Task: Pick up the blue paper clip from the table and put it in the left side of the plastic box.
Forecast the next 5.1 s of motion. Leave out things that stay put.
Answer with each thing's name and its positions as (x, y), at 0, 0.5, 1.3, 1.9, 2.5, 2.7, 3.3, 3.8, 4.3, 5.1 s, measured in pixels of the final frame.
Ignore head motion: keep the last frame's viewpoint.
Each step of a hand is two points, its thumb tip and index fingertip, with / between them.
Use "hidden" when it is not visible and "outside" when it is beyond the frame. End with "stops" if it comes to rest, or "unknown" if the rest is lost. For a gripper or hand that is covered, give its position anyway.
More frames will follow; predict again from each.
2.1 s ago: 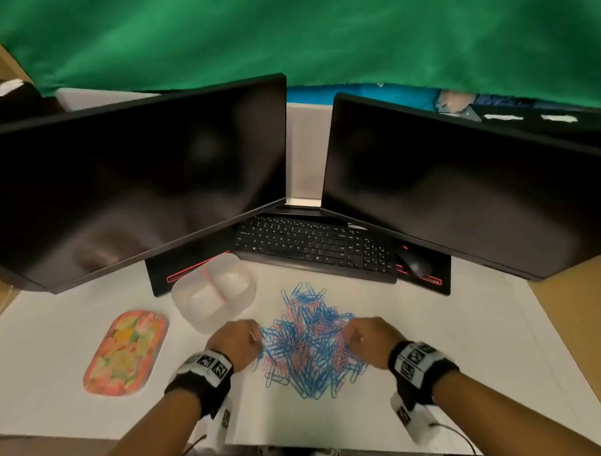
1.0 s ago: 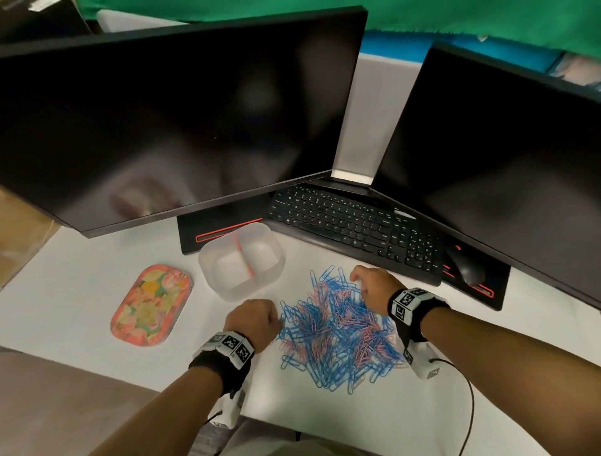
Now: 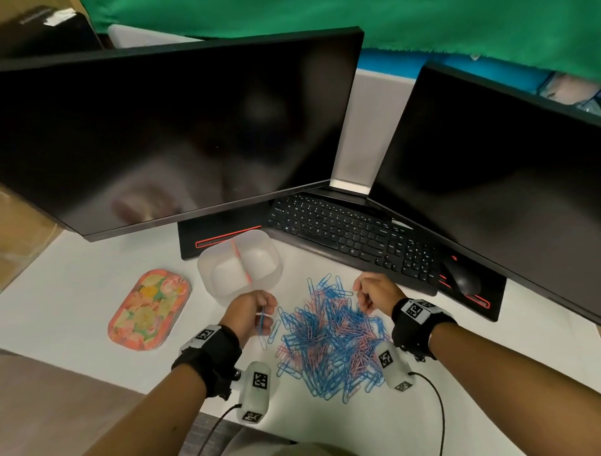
blue paper clips: (262, 321) (254, 311) (240, 294) (225, 264) (226, 278) stops
left hand: (263, 305)/(274, 307) (274, 325)/(270, 326) (238, 271)/(250, 255) (209, 246)/(223, 240) (256, 249)/(266, 251) (292, 282)/(302, 282) (290, 321)/(279, 318) (283, 309)/(281, 308) (288, 301)/(284, 301) (304, 291)/(300, 291)
right hand: (367, 289)/(357, 293) (358, 293)/(351, 288) (319, 275)/(320, 281) (231, 258)/(232, 263) (333, 264)/(323, 265) (361, 287)/(351, 293) (356, 284)/(349, 289) (358, 288)/(348, 280) (351, 284)/(348, 289) (341, 279)/(320, 276)

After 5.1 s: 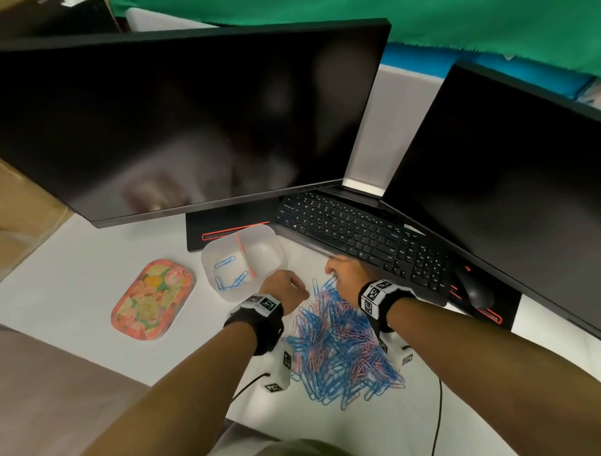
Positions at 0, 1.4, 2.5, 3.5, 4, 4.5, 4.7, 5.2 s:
blue paper clips: hidden (313, 272) (216, 268) hidden hidden hidden hidden hidden
left hand: (308, 292)/(304, 291) (308, 277)/(313, 267) (200, 225)/(212, 232) (301, 385)/(309, 380) (294, 360)/(306, 352) (297, 362)/(298, 361) (295, 353)/(297, 354) (269, 302)/(280, 304)
right hand: (347, 281)/(326, 277) (343, 269)/(327, 275) (228, 252)/(224, 254) (335, 422)/(329, 428) (344, 383)/(338, 382) (344, 409)/(342, 405) (353, 409)/(343, 403) (355, 410)/(348, 406)

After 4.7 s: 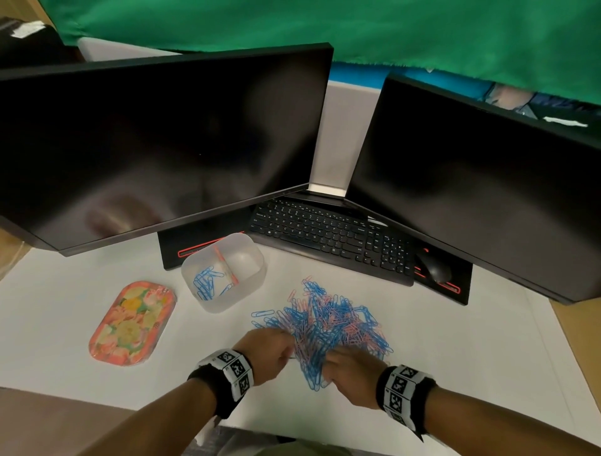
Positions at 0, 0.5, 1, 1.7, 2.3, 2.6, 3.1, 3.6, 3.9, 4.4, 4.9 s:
blue paper clips: (263, 313) (265, 313) (267, 308) (270, 301) (273, 303) (272, 299) (215, 279) hidden hidden hidden hidden
bunch of blue paper clips: hidden hidden hidden hidden hidden (339, 339) (276, 293) (212, 278) hidden hidden hidden
left hand: (287, 349)/(288, 350) (255, 306)/(266, 306) (261, 309)/(263, 302) (264, 304)/(269, 296) (267, 314)/(280, 306) (268, 315)/(278, 299) (217, 269)/(219, 259) (203, 255)/(207, 248) (250, 287)/(262, 288) (273, 347)/(281, 342) (263, 341)/(270, 335)
right hand: (346, 393)/(337, 389) (349, 393)/(341, 390) (333, 349)/(325, 355) (335, 361)/(323, 363) (334, 355)/(318, 353) (328, 326)/(321, 335) (264, 284)/(255, 288) (221, 261)/(210, 258) (275, 272)/(263, 276) (322, 387)/(305, 378) (324, 387)/(321, 389)

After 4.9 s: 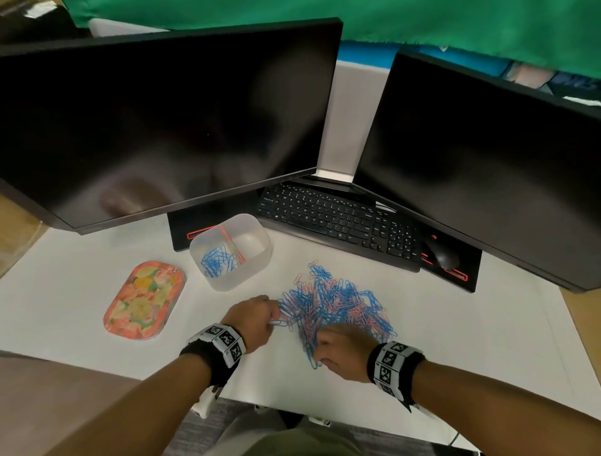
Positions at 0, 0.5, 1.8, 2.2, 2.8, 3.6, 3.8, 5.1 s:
blue paper clips: hidden hidden hidden (264, 321) (268, 321) (261, 295) (230, 278) hidden
bunch of blue paper clips: hidden hidden (314, 362) (309, 358) (318, 352) (304, 306) (282, 281) hidden
left hand: (269, 321)/(276, 315) (273, 320)/(279, 319) (264, 320)/(262, 320) (250, 321)/(254, 325) (263, 323)/(260, 320) (253, 299)/(262, 297) (239, 271)/(243, 265) (253, 263)/(267, 264)
right hand: (328, 365)/(324, 368) (347, 366)/(332, 370) (319, 350)/(323, 350) (323, 356)/(313, 357) (331, 353)/(316, 349) (294, 296)/(290, 303) (274, 272)/(267, 277) (304, 263)/(291, 264)

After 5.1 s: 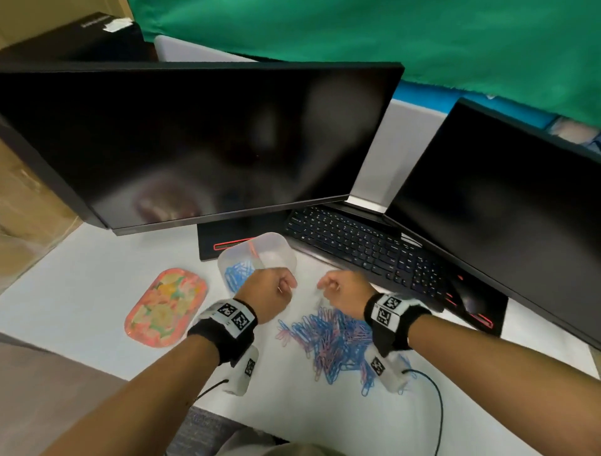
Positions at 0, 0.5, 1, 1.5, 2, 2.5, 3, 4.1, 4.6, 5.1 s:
bunch of blue paper clips: hidden hidden hidden hidden hidden hidden hidden (293, 285) (249, 266) (257, 276)
left hand: (282, 285)/(294, 288) (287, 329)/(296, 322) (278, 330)/(287, 333) (298, 325)/(287, 326) (285, 310)/(299, 309) (307, 333)/(310, 334) (304, 335)/(303, 335) (292, 272)/(302, 283) (242, 247)/(256, 255) (253, 237)/(253, 243)
right hand: (331, 291)/(318, 290) (339, 357)/(328, 346) (343, 346)/(342, 348) (333, 331)/(328, 333) (344, 326)/(346, 324) (347, 318)/(345, 317) (334, 331)/(327, 333) (298, 284)/(292, 274) (299, 260)/(287, 243) (343, 289)/(330, 280)

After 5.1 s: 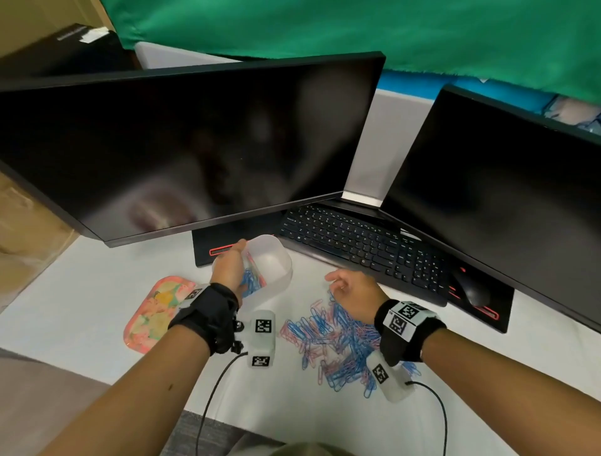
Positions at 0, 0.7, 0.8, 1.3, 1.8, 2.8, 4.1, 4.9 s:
left hand: (243, 241)/(245, 247) (295, 325)/(301, 324) (294, 323)/(300, 324) (286, 309)/(300, 303) (285, 314)/(303, 314) (293, 324)/(302, 316) (238, 258)/(232, 264) (266, 259)/(273, 263)
right hand: (339, 288)/(325, 280) (334, 321)/(329, 324) (335, 321)/(332, 326) (336, 329)/(319, 325) (343, 314)/(332, 316) (338, 319)/(328, 319) (245, 260)/(233, 262) (343, 306)/(333, 309)

